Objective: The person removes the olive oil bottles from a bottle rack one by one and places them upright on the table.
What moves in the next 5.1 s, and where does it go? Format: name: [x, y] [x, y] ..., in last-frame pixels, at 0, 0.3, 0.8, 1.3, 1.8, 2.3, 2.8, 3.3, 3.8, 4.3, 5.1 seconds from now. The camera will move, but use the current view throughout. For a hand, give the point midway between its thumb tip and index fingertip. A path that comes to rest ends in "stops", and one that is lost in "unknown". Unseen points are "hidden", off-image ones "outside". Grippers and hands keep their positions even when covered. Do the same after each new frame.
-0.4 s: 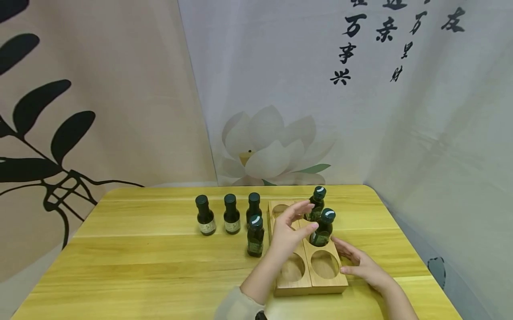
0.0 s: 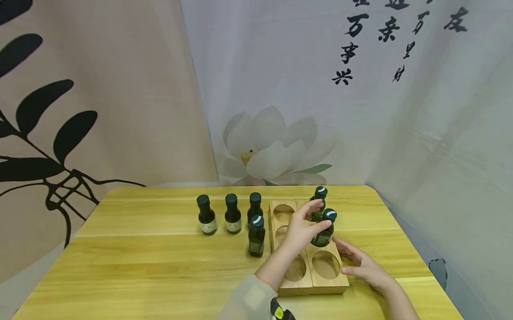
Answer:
dark green olive oil bottle: [325, 229] [325, 229] [325, 229] [324, 228] [323, 219] [320, 209] [302, 203] [272, 197] [245, 197] [235, 207] [231, 226]
left hand: [322, 210] [323, 211] [326, 214] [326, 212] [324, 202] [321, 193] [303, 184] [271, 177] [241, 177] [231, 188] [225, 208]

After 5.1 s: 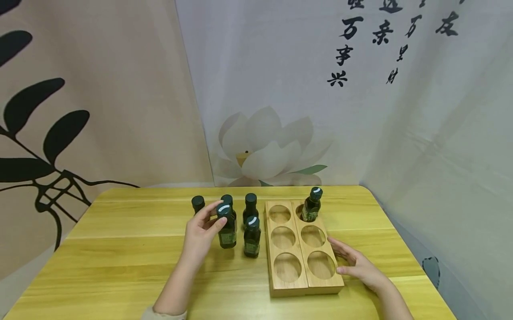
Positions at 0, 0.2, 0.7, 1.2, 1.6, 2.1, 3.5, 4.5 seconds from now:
dark green olive oil bottle: [227, 227] [226, 230] [225, 236] stops
left hand: [221, 209] [221, 213] [219, 220] [219, 222] [219, 210] [244, 203] [310, 189] [314, 191]

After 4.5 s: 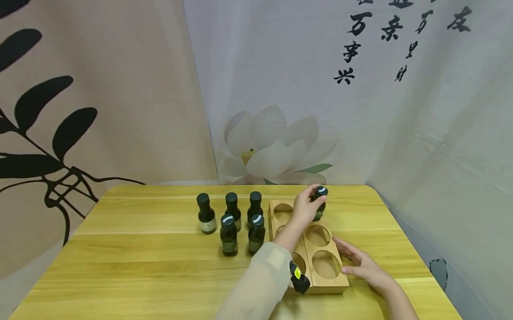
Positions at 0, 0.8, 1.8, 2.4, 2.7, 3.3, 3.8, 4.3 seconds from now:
dark green olive oil bottle: [318, 204] [317, 201] [316, 192] [296, 188] [276, 188] [237, 189] [210, 194] [198, 204]
left hand: [319, 190] [320, 183] [320, 172] [297, 165] [275, 165] [233, 166] [204, 171] [191, 184]

